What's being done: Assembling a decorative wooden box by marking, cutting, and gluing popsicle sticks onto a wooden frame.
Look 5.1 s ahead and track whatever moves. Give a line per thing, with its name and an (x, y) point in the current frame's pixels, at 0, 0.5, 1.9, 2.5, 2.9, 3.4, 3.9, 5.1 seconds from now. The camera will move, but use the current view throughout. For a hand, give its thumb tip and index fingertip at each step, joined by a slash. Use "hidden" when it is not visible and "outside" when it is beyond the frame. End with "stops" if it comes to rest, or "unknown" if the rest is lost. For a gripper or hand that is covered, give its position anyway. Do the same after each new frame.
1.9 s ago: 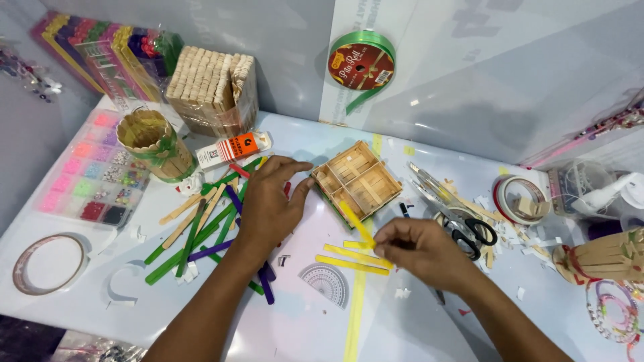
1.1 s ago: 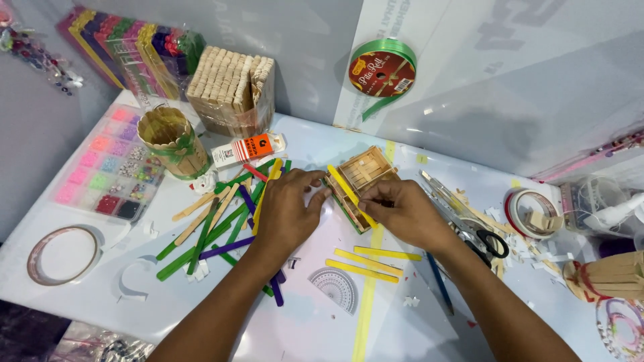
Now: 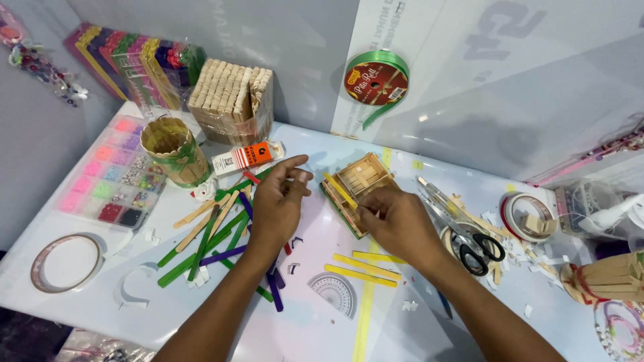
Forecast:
wooden popsicle-stick box: (359, 189) (361, 187) (357, 189) (364, 187) (368, 188) (371, 185) (362, 184) (312, 195)
yellow popsicle stick: (343, 194) (336, 199) (338, 205) (345, 212) (364, 190) (366, 180) (349, 195) (293, 206)
left hand: (300, 176)/(305, 159) (317, 200)/(315, 180) (319, 197)/(325, 173) (336, 205)/(337, 205) (339, 191)/(341, 157) (342, 200)/(342, 164) (321, 202)/(332, 170) unknown
right hand: (361, 212)/(361, 209) (354, 218)/(354, 214) (354, 216)/(349, 216) (357, 232)/(362, 233) (391, 210)/(388, 211) (394, 206)/(390, 203) (373, 211)/(368, 216) (317, 223)/(318, 222)

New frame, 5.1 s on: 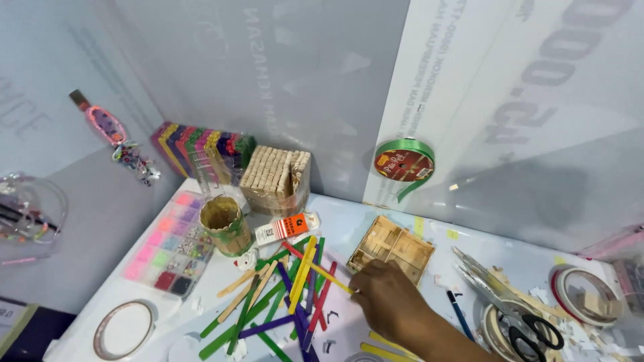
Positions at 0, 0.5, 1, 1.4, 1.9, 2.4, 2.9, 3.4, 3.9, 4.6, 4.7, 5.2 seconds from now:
yellow popsicle stick: (328, 277) (315, 274) (305, 272) (279, 212) (240, 223) (241, 221) (242, 220) (243, 220) (240, 221) (240, 219) (240, 218) (256, 224)
right hand: (352, 295)/(353, 294) (338, 293)/(340, 292) (326, 288)/(333, 295) (299, 244)/(304, 248) (224, 144)/(226, 156) (231, 146)/(225, 152) (226, 152)/(212, 159) (226, 150)/(220, 157) (231, 150)/(219, 157) (216, 157)/(210, 155) (211, 159)/(201, 150) (237, 138)/(235, 145)

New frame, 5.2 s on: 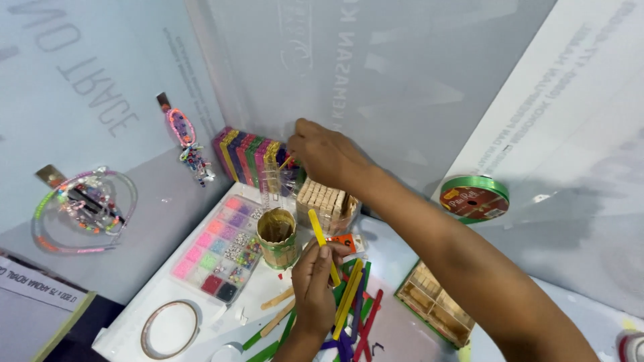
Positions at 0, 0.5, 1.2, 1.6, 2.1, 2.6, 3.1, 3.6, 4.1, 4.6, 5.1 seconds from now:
wooden popsicle-stick box: (436, 304) (436, 304) (436, 304) (436, 304) (436, 304) (436, 304) (436, 304) (471, 308) (459, 302) (452, 299) (452, 299)
yellow popsicle stick: (322, 241) (361, 258) (390, 277) (388, 274) (390, 277) (383, 272) (364, 301) (350, 312) (335, 323) stops
yellow popsicle stick: (286, 162) (395, 225) (395, 269) (393, 271) (398, 280) (413, 274) (497, 320) (487, 327) (491, 325) (475, 328) (481, 324)
left hand: (324, 249)/(350, 252) (372, 264)/(376, 275) (402, 288)/(390, 305) (400, 284)/(396, 297) (400, 288)/(394, 298) (386, 277)/(394, 278) (367, 295)/(364, 280) (408, 305)/(417, 291) (415, 320)/(418, 312) (411, 325)/(427, 310) (415, 324)/(427, 321)
right hand: (304, 151)/(302, 158) (410, 262)/(410, 269) (408, 310)/(408, 312) (414, 308)/(405, 317) (428, 308)/(430, 311) (446, 308)/(454, 308) (519, 357)/(520, 343) outside (526, 361)/(522, 356) (522, 349)/(511, 340) (524, 347)/(513, 336)

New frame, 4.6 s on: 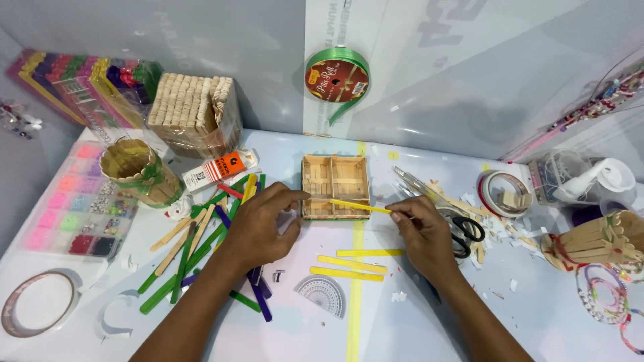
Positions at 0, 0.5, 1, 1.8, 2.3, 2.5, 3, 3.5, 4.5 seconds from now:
yellow popsicle stick: (360, 206) (364, 201) (336, 214) stops
left hand: (296, 220)/(308, 202) (303, 219)/(314, 212) (296, 218)/(305, 211) (296, 214)/(302, 211) (292, 215)/(297, 215) (292, 215)/(297, 215) (294, 215)/(297, 216) (295, 215)/(300, 216) (310, 218)/(316, 212)
right hand: (398, 211)/(389, 207) (398, 209)/(389, 203) (376, 215)/(366, 210) (372, 215)/(362, 212) (372, 215)/(362, 212) (371, 215)/(361, 212) (382, 213)/(368, 209) (374, 215)/(367, 211) (371, 216)/(363, 215)

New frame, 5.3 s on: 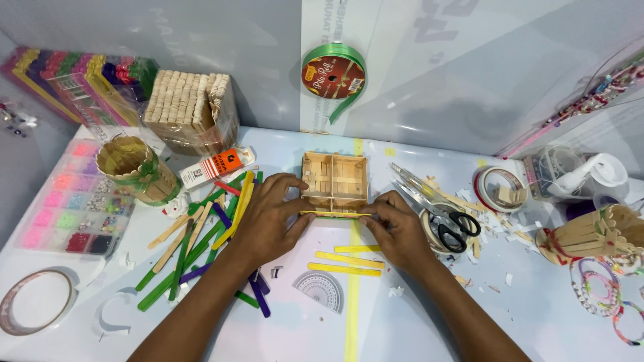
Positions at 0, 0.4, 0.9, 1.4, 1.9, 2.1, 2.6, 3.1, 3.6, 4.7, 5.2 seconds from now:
yellow popsicle stick: (335, 213) (335, 213) (335, 213) (346, 213) (351, 214) stops
short yellow popsicle stick: (360, 248) (360, 248) (360, 248) (360, 248) (360, 248) (360, 248) (357, 249) (363, 265) (372, 174) (369, 190) (369, 191)
yellow popsicle stick: (350, 259) (350, 259) (350, 259) (350, 259) (350, 259) (350, 259) (350, 259) (357, 288) (361, 296) stops
yellow popsicle stick: (344, 269) (344, 269) (344, 269) (344, 269) (344, 269) (344, 269) (344, 269) (354, 299) (361, 309) stops
left hand: (308, 215)/(313, 210) (312, 218)/(319, 201) (301, 222)/(315, 178) (335, 220)/(340, 210) (338, 214)/(338, 211) stops
right hand: (364, 217)/(360, 212) (364, 216)/(359, 212) (365, 216)/(359, 212) (365, 217)/(360, 211) (403, 201)/(397, 191) (389, 241)/(382, 234) (383, 255)/(379, 253) (384, 253)/(382, 254) (382, 154)/(380, 156) (378, 172)/(367, 175) (377, 173)/(363, 176)

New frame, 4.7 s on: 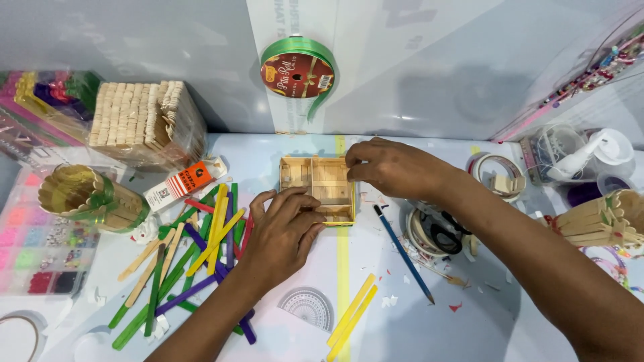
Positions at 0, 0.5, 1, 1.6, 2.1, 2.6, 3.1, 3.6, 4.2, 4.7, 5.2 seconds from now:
wooden popsicle-stick box: (317, 190) (317, 190) (318, 189) (317, 189) (315, 183) stops
yellow popsicle stick: (335, 223) (335, 224) (336, 224) (336, 223) (316, 219) (304, 214) stops
short yellow popsicle stick: (353, 193) (353, 194) (354, 195) (354, 197) (340, 205) (327, 205) (328, 205) (329, 203) (328, 204) (327, 207) (337, 198)
left hand: (320, 224)/(321, 222) (321, 224)/(321, 222) (320, 224)/(320, 222) (320, 223)/(320, 221) (299, 212)/(301, 211) (284, 203)/(291, 202) stops
right hand: (361, 174)/(349, 178) (359, 175)/(345, 180) (360, 176)/(346, 181) (359, 182)/(347, 185) (352, 192)/(343, 193) (342, 195)/(337, 195) (349, 190)/(340, 194) (353, 181)/(337, 191) (343, 187)/(339, 193) (338, 199)/(337, 198) (350, 193)/(336, 182)

